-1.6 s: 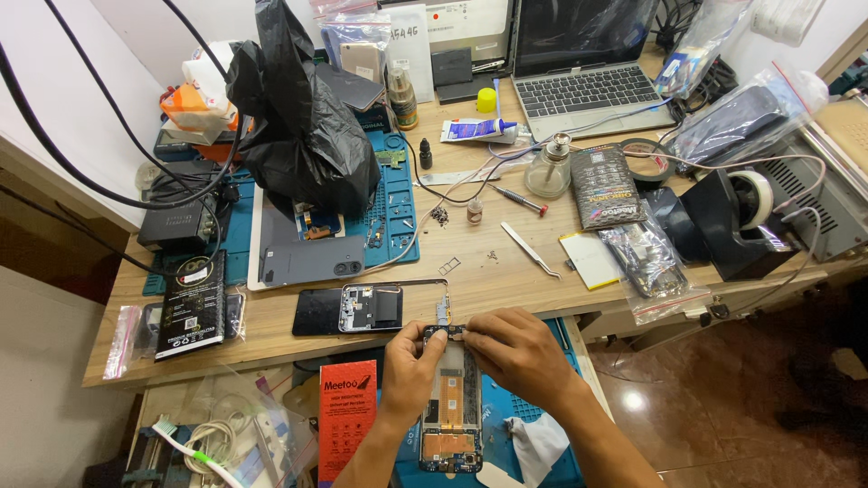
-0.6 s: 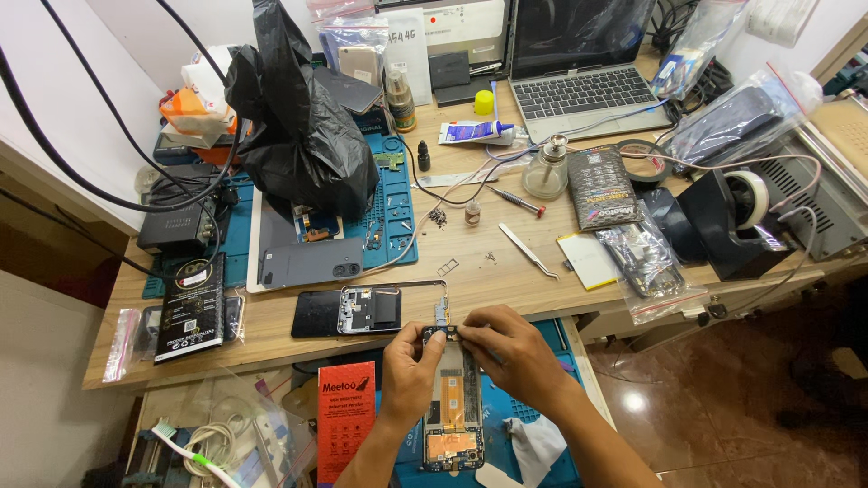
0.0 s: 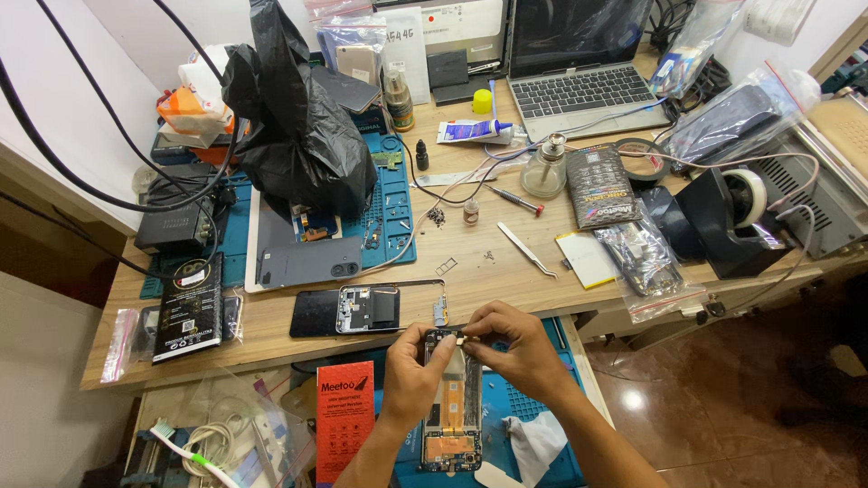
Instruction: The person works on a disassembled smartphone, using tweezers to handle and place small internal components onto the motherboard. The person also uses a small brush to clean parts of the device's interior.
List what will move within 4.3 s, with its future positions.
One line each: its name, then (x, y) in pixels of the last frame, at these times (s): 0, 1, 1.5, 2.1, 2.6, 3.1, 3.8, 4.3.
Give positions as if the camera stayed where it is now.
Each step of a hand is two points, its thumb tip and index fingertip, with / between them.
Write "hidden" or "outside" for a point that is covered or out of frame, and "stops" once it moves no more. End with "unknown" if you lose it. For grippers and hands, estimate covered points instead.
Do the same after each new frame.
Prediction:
opened smartphone chassis with orange flex cable: (452, 399) (452, 400) (449, 400) (453, 396) (446, 385) (457, 384) (457, 366) (455, 365)
left hand: (453, 338)/(451, 342) (452, 342)/(448, 347) (451, 342)/(448, 343) (459, 354)/(450, 357) (442, 343)/(436, 347) (430, 343)/(442, 324) (468, 403)/(489, 356) (465, 400)/(487, 358)
right hand: (463, 346)/(463, 337) (471, 334)/(471, 337) (470, 342)/(470, 338) (471, 345)/(473, 343) (462, 344)/(455, 328) (477, 331)/(479, 335) (483, 342)/(482, 322) (481, 341)/(482, 325)

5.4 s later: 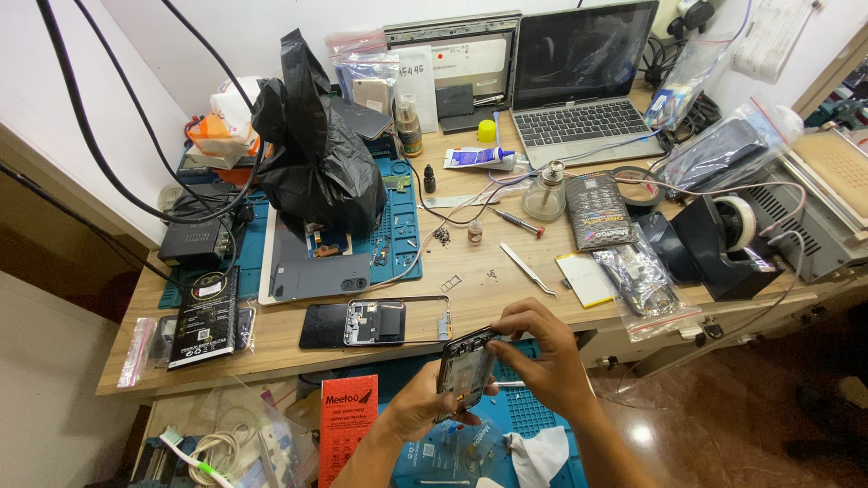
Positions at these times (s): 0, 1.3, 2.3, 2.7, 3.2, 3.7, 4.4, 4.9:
left hand: (455, 395)/(489, 364) (444, 381)/(486, 366) (446, 380)/(488, 371) (444, 377)/(488, 368) (442, 372)/(486, 367) stops
right hand: (489, 343)/(493, 328) (498, 343)/(499, 342) (504, 350)/(505, 347) (502, 347)/(499, 342) (497, 344)/(498, 338) stops

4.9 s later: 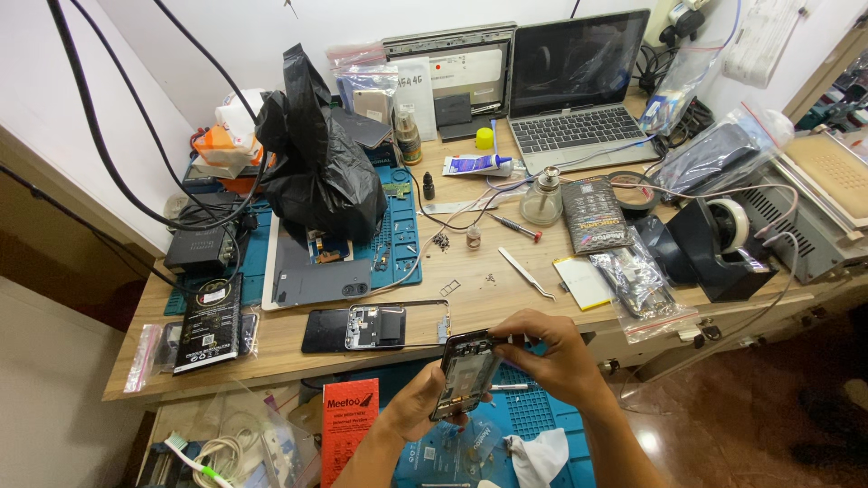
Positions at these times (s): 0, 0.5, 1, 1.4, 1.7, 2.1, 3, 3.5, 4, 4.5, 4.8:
opened smartphone chassis with orange flex cable: (467, 374) (468, 377) (466, 378) (470, 388) (454, 413) (450, 421) (448, 423) (456, 424) stops
left hand: (438, 371)/(483, 366) (438, 375)/(486, 366) (434, 352)/(495, 368) (436, 349)/(501, 373) (452, 350)/(464, 346) (450, 355)/(460, 351) (449, 358)/(455, 362) (450, 361)/(449, 374) (456, 365)/(450, 376) (457, 365)/(452, 376) (442, 362)/(447, 376)
right hand: (495, 351)/(492, 335) (496, 352)/(493, 343) (494, 344)/(489, 332) (491, 338)/(490, 325) (469, 355)/(469, 346) (462, 363)/(461, 353) (462, 362)/(457, 353) (460, 363)/(457, 358) stops

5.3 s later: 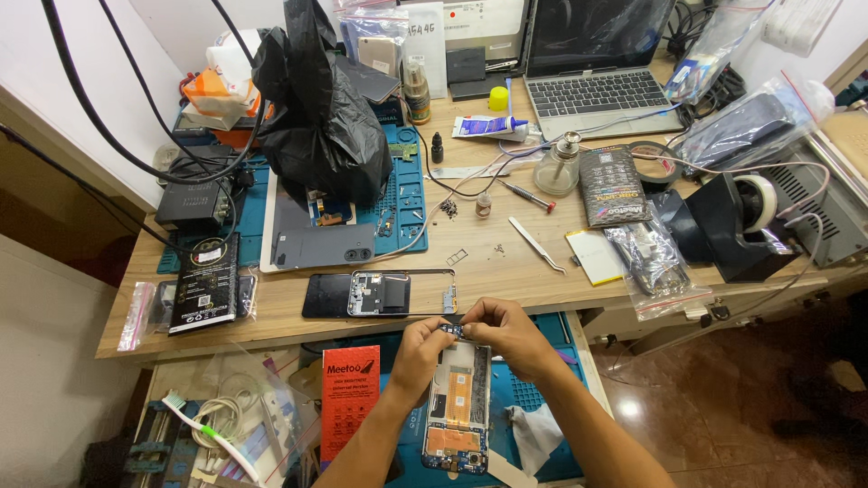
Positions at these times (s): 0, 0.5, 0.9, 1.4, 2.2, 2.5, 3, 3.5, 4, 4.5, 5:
opened smartphone chassis with orange flex cable: (458, 397) (456, 398) (457, 398) (458, 396) (461, 396) (461, 396) (463, 395) (474, 382) (471, 380) (471, 385) (466, 386)
left hand: (453, 335)/(454, 345) (453, 333)/(448, 347) (455, 329)/(447, 347) (455, 329)/(453, 344) (455, 327)/(457, 344) (458, 328)/(462, 342) (458, 326)/(462, 340) (454, 323)/(460, 333) stops
right hand: (463, 329)/(465, 328) (464, 330)/(466, 328) (465, 330)/(465, 329) (464, 328)/(464, 327) (464, 332)/(464, 329) (463, 332)/(462, 331) (463, 330)/(461, 329) (469, 320)/(470, 317) (467, 320)/(468, 304) (465, 323)/(468, 296) (473, 312)/(466, 313)

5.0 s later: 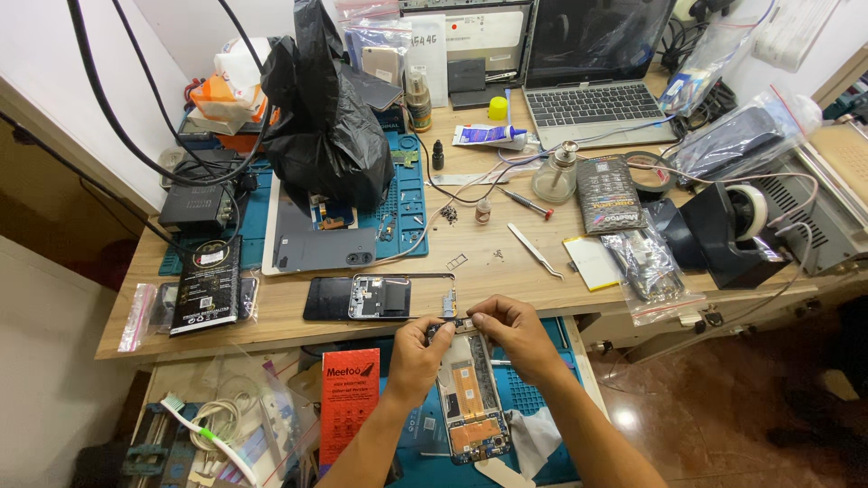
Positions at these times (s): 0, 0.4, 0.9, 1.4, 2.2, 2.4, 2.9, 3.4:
opened smartphone chassis with orange flex cable: (467, 390) (465, 377) (461, 372) (457, 344) (462, 333) (463, 338) (469, 340) (471, 336)
curved metal tweezers: (532, 251) (533, 247) (532, 242) (529, 312) (477, 308) (479, 311) (486, 312) (513, 338)
left hand: (453, 324)/(458, 332) (441, 315)/(444, 327) (430, 313)/(434, 326) (410, 307)/(417, 318) (416, 308)/(427, 303) (414, 306)/(427, 313) (427, 311)/(429, 320) (428, 311)/(430, 322)
right hand: (473, 317)/(467, 319) (541, 260)/(553, 241) (542, 260)/(540, 239) (504, 302)/(491, 291) (463, 366)/(459, 330) (468, 369)/(464, 336) (475, 380)/(467, 338) (508, 331)/(477, 306)

